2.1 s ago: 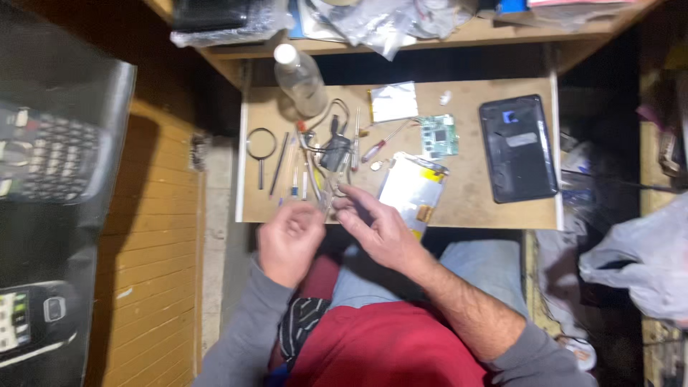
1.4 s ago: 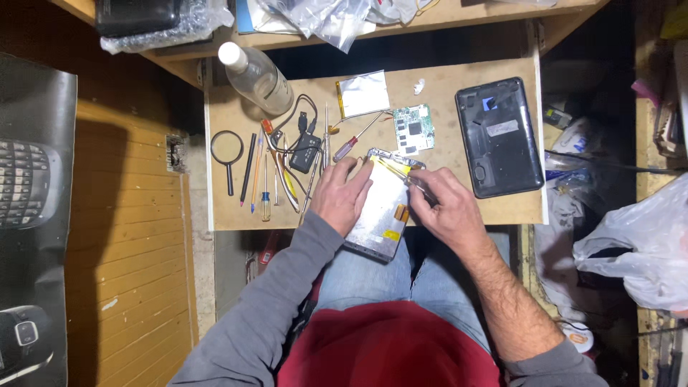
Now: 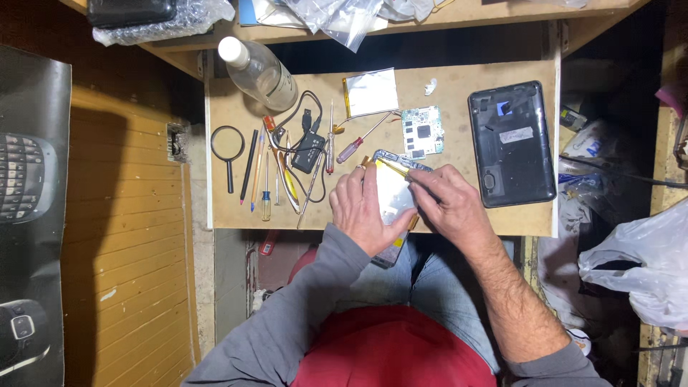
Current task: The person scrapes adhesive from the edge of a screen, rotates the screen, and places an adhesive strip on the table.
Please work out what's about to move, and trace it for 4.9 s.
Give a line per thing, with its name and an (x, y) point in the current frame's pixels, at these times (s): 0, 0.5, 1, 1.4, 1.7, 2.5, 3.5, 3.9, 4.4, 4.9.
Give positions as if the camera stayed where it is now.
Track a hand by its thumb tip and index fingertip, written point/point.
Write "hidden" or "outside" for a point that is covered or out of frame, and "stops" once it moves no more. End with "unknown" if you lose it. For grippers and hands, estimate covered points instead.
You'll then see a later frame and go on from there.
tablet screen panel with yellow tape: (389, 207) (389, 205) (394, 207) (393, 207) (390, 209) (395, 207) (404, 202) (394, 200) (380, 202) (377, 201)
clear tester screwdriver with red cap: (414, 180) (409, 176) (399, 173) (416, 181) (415, 186) (422, 185) (435, 181) (453, 184) (444, 185) (447, 173)
left hand: (414, 214)/(374, 165) (422, 221)/(375, 166) (422, 225)/(380, 171) (424, 227)/(377, 169) (383, 200)/(370, 169) (373, 166)/(380, 159) (431, 226)/(373, 175) (379, 236)/(384, 170) (365, 242)/(385, 185) (411, 231)/(401, 176)
right hand: (413, 185)/(406, 173) (411, 185)/(404, 174) (401, 183)/(391, 173) (418, 185)/(413, 175) (417, 191)/(414, 178) (424, 189)/(418, 182) (436, 186)/(434, 176) (457, 187)/(455, 180) (448, 189)/(446, 182) (459, 175)/(455, 171)

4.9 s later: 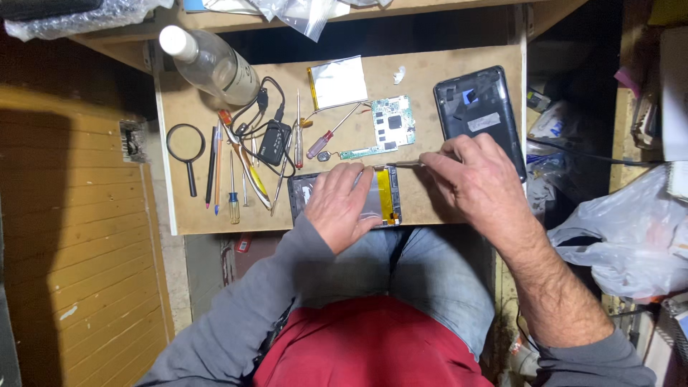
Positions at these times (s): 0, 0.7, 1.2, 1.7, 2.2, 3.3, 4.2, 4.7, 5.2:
tablet screen panel with yellow tape: (349, 197) (345, 204) (349, 201) (361, 199) (363, 199) (357, 199) stops
clear tester screwdriver with red cap: (419, 164) (410, 182) (423, 173) (431, 176) (428, 174) (414, 151) (409, 145) stops
left hand: (386, 224)/(373, 169) (368, 183)/(370, 164) (374, 210)/(364, 179) (385, 235)/(371, 169) (383, 237)/(375, 173) (379, 236)/(376, 169) stops
right hand: (431, 166)/(426, 162) (424, 181)/(416, 178) (431, 179)/(426, 168) (436, 177)/(436, 170) (441, 172)/(437, 170) (423, 148)/(416, 151) (417, 149)/(404, 145) (412, 143)/(399, 143) (416, 142)/(405, 142)

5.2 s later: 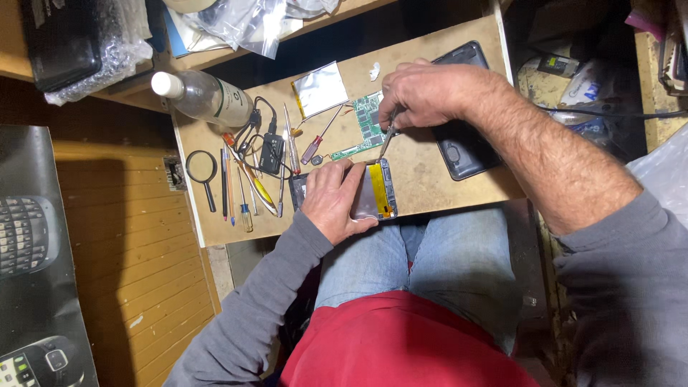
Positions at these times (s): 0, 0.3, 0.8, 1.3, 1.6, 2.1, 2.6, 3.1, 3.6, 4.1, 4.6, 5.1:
tablet screen panel with yellow tape: (347, 193) (350, 194) (350, 195) (348, 194) (346, 194) (345, 195) (346, 193) (347, 186) (346, 185) (359, 194) (358, 210) (360, 198)
clear tester screwdriver with red cap: (389, 133) (395, 135) (393, 137) (396, 140) (395, 141) (396, 144) (412, 166) (417, 178) (427, 222) (426, 221) (432, 210) (434, 195)
left hand: (373, 225)/(362, 163) (374, 224)/(364, 164) (375, 226)/(364, 164) (375, 226)/(369, 162) (376, 224)/(369, 163) (377, 225)/(369, 163) (373, 221)/(368, 159) (376, 218)/(365, 156) (373, 214)/(358, 159) (388, 203)/(354, 159) (377, 202)/(346, 162) (376, 225)/(346, 164)
right hand: (397, 131)/(387, 132) (403, 128)/(396, 131) (397, 135)/(387, 135) (402, 140)/(395, 136) (401, 139)/(394, 132) (402, 146)/(397, 135) (422, 173)/(416, 161) (425, 190)/(423, 178) (430, 231)/(425, 221) (434, 229)/(429, 218) (437, 216)/(434, 204) (439, 202)/(434, 187)

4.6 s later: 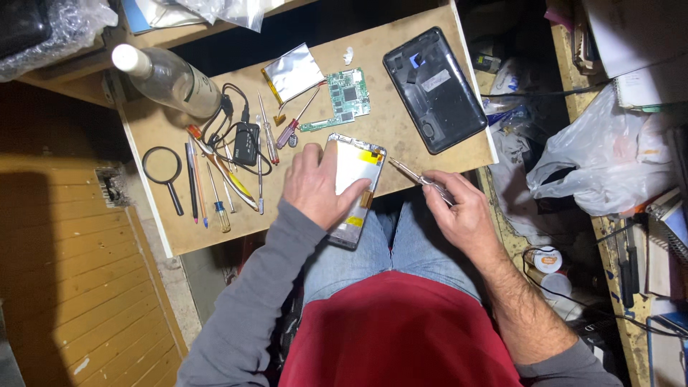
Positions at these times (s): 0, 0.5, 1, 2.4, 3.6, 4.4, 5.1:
tablet screen panel with yellow tape: (348, 191) (346, 181) (348, 188) (377, 193) (368, 175) (373, 167) (374, 164)
clear tester screwdriver with red cap: (421, 181) (422, 167) (409, 186) (439, 194) (371, 169) (366, 169) (387, 164)
left hand: (368, 180)/(331, 146) (364, 207)/(331, 147) (375, 199)/(328, 152) (351, 205)/(337, 187) (355, 208)/(335, 187) (354, 198)/(341, 172) (353, 199)/(342, 173)
right hand: (427, 185)/(423, 175) (427, 172)/(421, 159) (412, 192)/(406, 182) (414, 202)/(422, 196) (367, 176)/(362, 162) (371, 186)/(361, 159) (385, 171)/(378, 157)

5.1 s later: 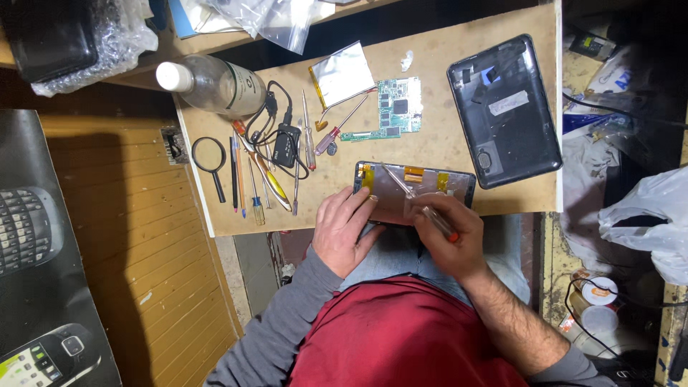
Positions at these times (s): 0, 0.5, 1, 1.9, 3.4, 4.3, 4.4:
clear tester screwdriver with red cap: (424, 209) (416, 196) (412, 188) (432, 184) (447, 195) (429, 190) (427, 194)
left hand: (384, 228)/(376, 201) (385, 227)/(376, 200) (386, 225)/(376, 199) (386, 224)/(376, 200) (397, 224)/(388, 165) stops
right hand: (420, 216)/(415, 200) (395, 195)/(397, 179) (395, 188)/(397, 174) (411, 182)/(410, 171) (426, 193)/(426, 178) (415, 187)/(407, 181) (412, 192)/(404, 183)

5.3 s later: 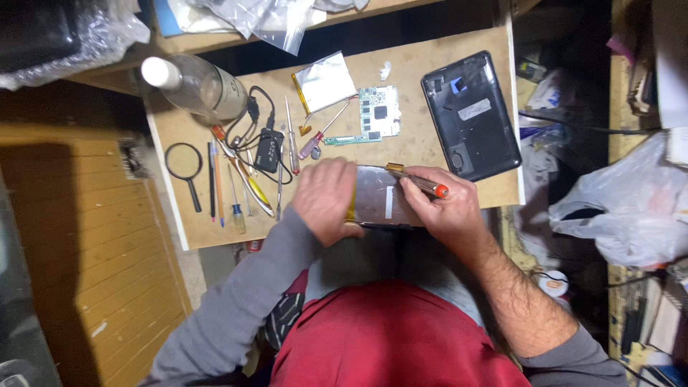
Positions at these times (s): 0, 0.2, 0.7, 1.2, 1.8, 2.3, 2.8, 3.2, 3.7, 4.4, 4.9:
tablet screen panel with yellow tape: (391, 198) (391, 199) (398, 199) (395, 201) (398, 203) (395, 208) (393, 216) (396, 223) (412, 217) (394, 226) (387, 222)
clear tester screwdriver with red cap: (421, 183) (422, 181) (425, 181) (424, 182) (423, 188) (437, 204) (433, 250) (436, 241) (435, 221) (431, 246) (416, 261)
left hand: (355, 240)/(357, 166) (358, 237)/(343, 164) (337, 191)/(331, 175) (357, 215)/(344, 199) (348, 229)/(346, 214) (350, 228)/(348, 209) (351, 231)/(349, 214) (378, 240)/(373, 224) (367, 225)/(363, 209) (340, 199)/(338, 171) (344, 223)/(350, 194)
right hand: (404, 178)/(403, 174) (407, 179)/(407, 173) (409, 180)/(411, 176) (411, 180)/(410, 175) (409, 185)/(409, 178) (420, 199)/(419, 192) (440, 268)/(437, 243) (454, 253)/(439, 232) (441, 230)/(437, 215) (429, 257)/(427, 239) (422, 272)/(418, 256)

